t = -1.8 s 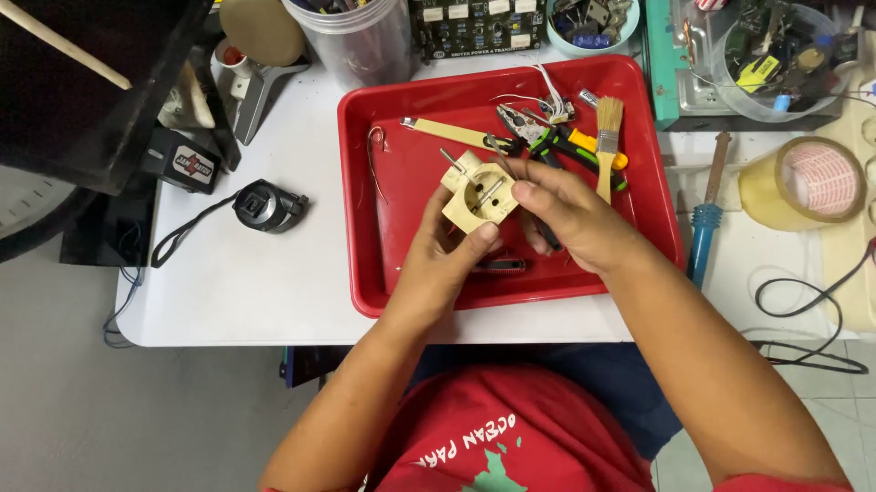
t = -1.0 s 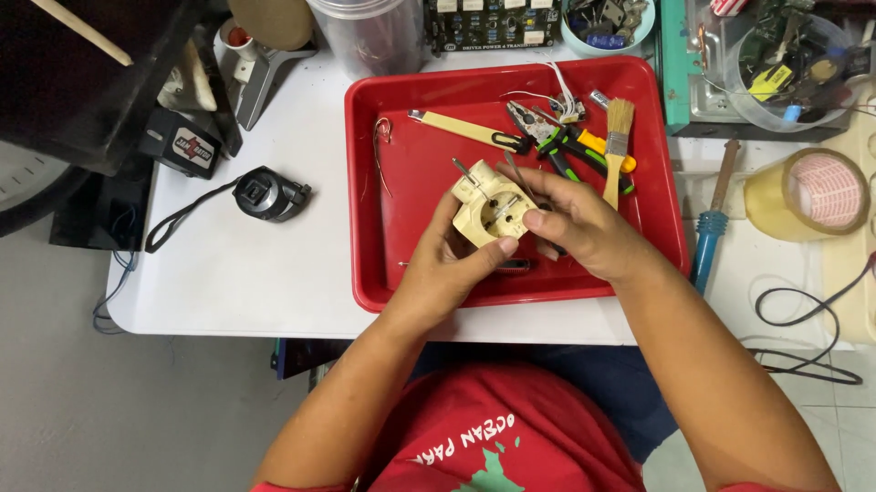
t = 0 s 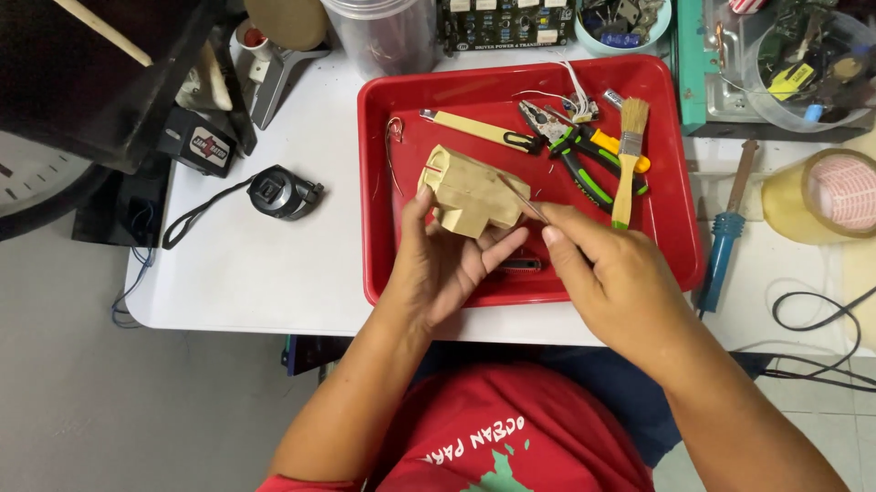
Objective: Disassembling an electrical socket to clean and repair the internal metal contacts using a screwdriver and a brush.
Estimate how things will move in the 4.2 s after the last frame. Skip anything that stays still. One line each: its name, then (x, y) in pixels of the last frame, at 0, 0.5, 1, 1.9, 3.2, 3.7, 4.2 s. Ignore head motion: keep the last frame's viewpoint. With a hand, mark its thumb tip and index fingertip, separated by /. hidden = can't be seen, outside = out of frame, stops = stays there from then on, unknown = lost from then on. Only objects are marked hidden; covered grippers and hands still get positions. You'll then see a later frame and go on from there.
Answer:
cream plastic socket adapter: (474, 191) (471, 193) (464, 193) (511, 248) (513, 244) (512, 241) (490, 205)
black-handled flathead screwdriver: (547, 223) (532, 232) (533, 237) (562, 249) (570, 235) (567, 229) (559, 222)
left hand: (425, 180)/(492, 176) (428, 185)/(482, 173) (447, 193)/(473, 174) (520, 303)/(513, 203) (525, 292)/(507, 200) (527, 265)/(508, 204) (468, 172)/(502, 190)
right hand: (555, 235)/(523, 208) (544, 260)/(528, 216) (543, 260)/(535, 219) (532, 309)/(513, 205) (534, 287)/(523, 207) (532, 258)/(511, 211) (519, 244)/(511, 178)

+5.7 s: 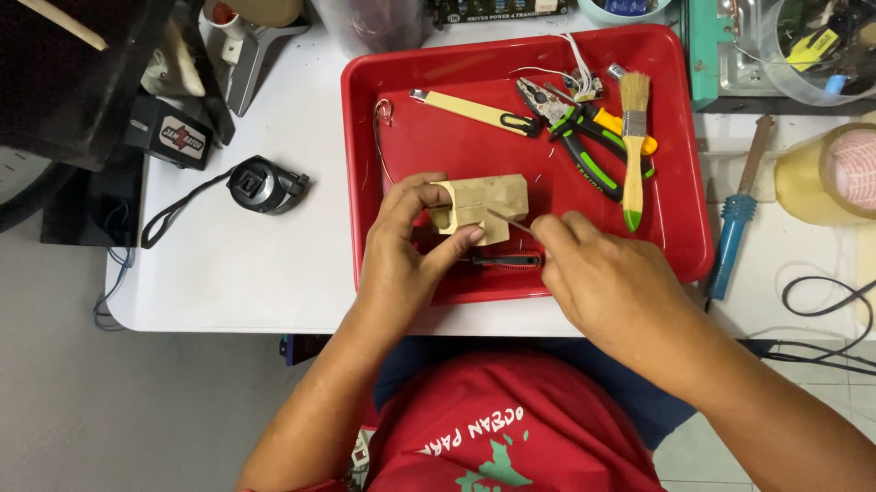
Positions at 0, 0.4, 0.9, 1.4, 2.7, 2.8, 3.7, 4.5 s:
cream plastic socket adapter: (480, 208) (489, 207) (496, 208) (483, 173) (475, 190) (477, 189) (476, 184) (476, 179)
black-handled flathead screwdriver: (534, 234) (544, 226) (549, 231) (529, 219) (515, 213) (516, 215) (516, 206) (508, 200)
left hand: (477, 231)/(450, 200) (475, 239)/(467, 200) (479, 245)/(469, 183) (491, 225)/(462, 214) (474, 211)/(447, 189) (477, 211)/(441, 178) (477, 216)/(438, 174) (484, 215)/(451, 193)
right hand: (552, 262)/(553, 250) (562, 250)/(544, 211) (568, 253)/(558, 226) (543, 246)/(544, 227) (533, 241)/(523, 194) (545, 241)/(527, 195) (532, 235)/(525, 190) (542, 222)/(523, 195)

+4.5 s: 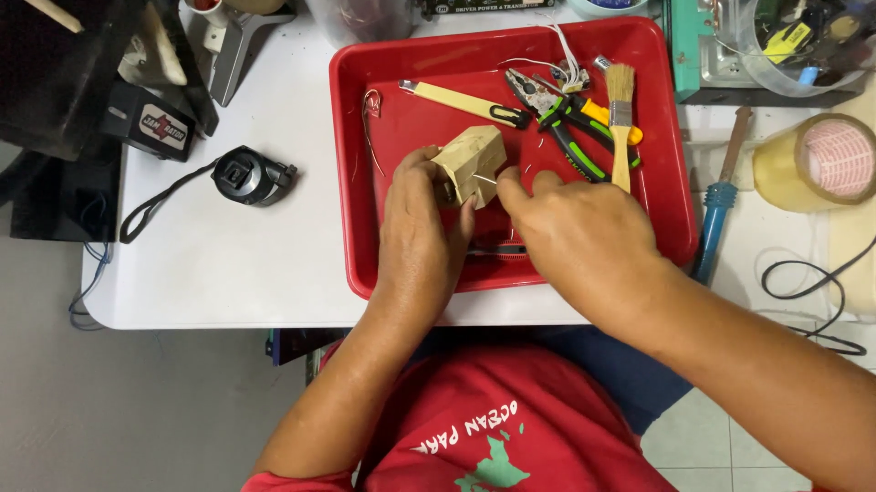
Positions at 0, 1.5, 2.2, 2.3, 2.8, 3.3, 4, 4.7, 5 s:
cream plastic socket adapter: (468, 164) (462, 167) (447, 163) (449, 163) (446, 180) (456, 195) (463, 193) stops
left hand: (476, 202)/(443, 178) (461, 187)/(440, 186) (424, 175)/(415, 180) (426, 175)/(415, 181) (448, 226)/(417, 122) (447, 251)/(453, 144) (468, 247)/(463, 134) stops
right hand: (534, 205)/(514, 179) (520, 210)/(520, 202) (532, 202)/(513, 171) (533, 205)/(512, 172) (526, 203)/(505, 176) (538, 201)/(513, 175) (549, 182)/(504, 157) (553, 188)/(502, 156) (550, 203)/(502, 163)

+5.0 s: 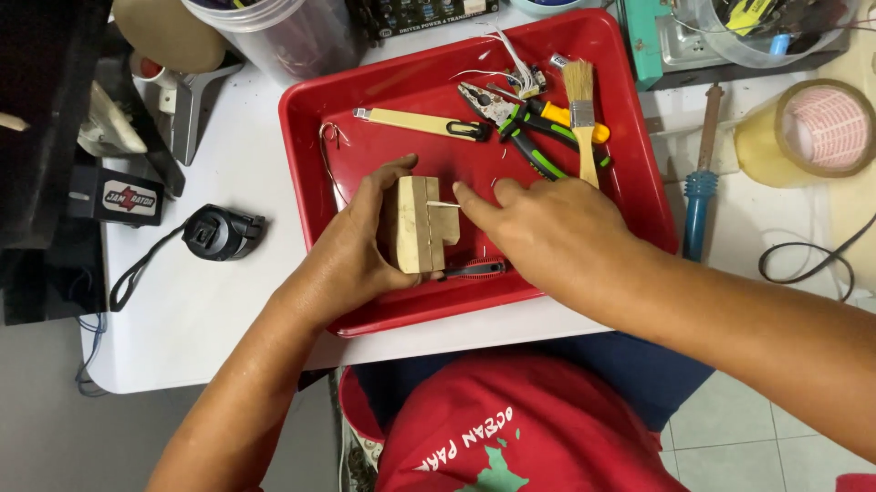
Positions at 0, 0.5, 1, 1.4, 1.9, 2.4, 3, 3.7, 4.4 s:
cream plastic socket adapter: (423, 225) (423, 230) (424, 253) (426, 259) (436, 267) (435, 268) (438, 273) (446, 273) (446, 270)
black-handled flathead screwdriver: (463, 206) (461, 213) (463, 236) (471, 248) (489, 249) (461, 256) (469, 253) (471, 246) (480, 245)
left hand: (438, 278)/(408, 171) (445, 295)/(414, 180) (429, 201)/(421, 215) (410, 199)/(418, 221) (437, 213)/(428, 227) (422, 211)/(433, 226) (438, 219)/(449, 232) (440, 214)/(460, 228) (448, 215)/(451, 233)
right hand: (517, 222)/(463, 187) (508, 230)/(465, 189) (499, 241)/(466, 212) (503, 254)/(466, 221) (537, 270)/(492, 230) (506, 299)/(468, 250) (505, 292)/(475, 247) (516, 278)/(478, 238) (514, 274)/(484, 230)

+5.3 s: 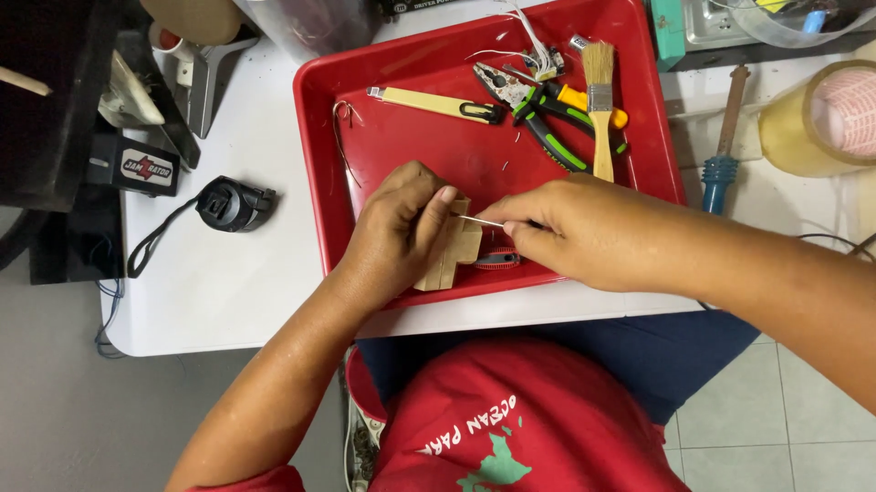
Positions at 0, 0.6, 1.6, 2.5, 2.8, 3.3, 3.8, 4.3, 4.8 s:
black-handled flathead screwdriver: (505, 227) (482, 240) (501, 245) (471, 245) (464, 238) (468, 239) (469, 238) (474, 239) (490, 245)
left hand: (451, 192)/(459, 208) (450, 191)/(454, 217) (445, 189)/(447, 212) (435, 179)/(436, 215) (445, 181)/(441, 220) (455, 184)/(441, 218) stops
right hand: (511, 232)/(474, 225) (546, 265)/(492, 226) (507, 249)/(499, 273) (525, 283)/(475, 237) (530, 275)/(477, 233) (515, 281)/(473, 236) (522, 265)/(476, 237) (518, 256)/(465, 237) (524, 272)/(473, 222)

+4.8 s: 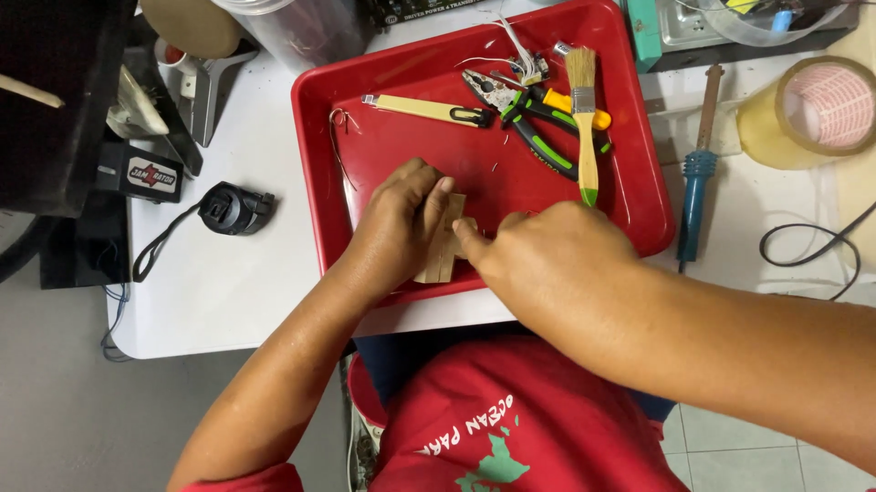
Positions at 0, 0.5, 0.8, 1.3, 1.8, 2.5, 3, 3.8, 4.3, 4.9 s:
cream plastic socket adapter: (439, 242) (441, 241) (444, 244) (445, 244) (445, 244) (443, 242) (450, 243) (458, 240) stops
black-handled flathead screwdriver: (479, 239) (496, 244) (467, 234) (480, 238) (494, 242) (474, 263) (474, 261) (490, 264) (490, 265) (516, 267)
left hand: (447, 182)/(429, 209) (446, 180)/(446, 199) (462, 193)/(450, 209) (453, 184)/(436, 213) (446, 185)/(444, 213) (443, 178)/(436, 215) (450, 184)/(440, 216) (457, 182)/(444, 213) (455, 181)/(445, 212) (462, 186)/(462, 206)
right hand: (512, 264)/(463, 218) (507, 250)/(461, 236) (519, 259)/(483, 233) (535, 263)/(467, 215) (504, 246)/(456, 231) (515, 284)/(493, 264) (512, 291)/(485, 268) (535, 287)/(514, 278) (514, 288)/(524, 286) (571, 289)/(549, 277)

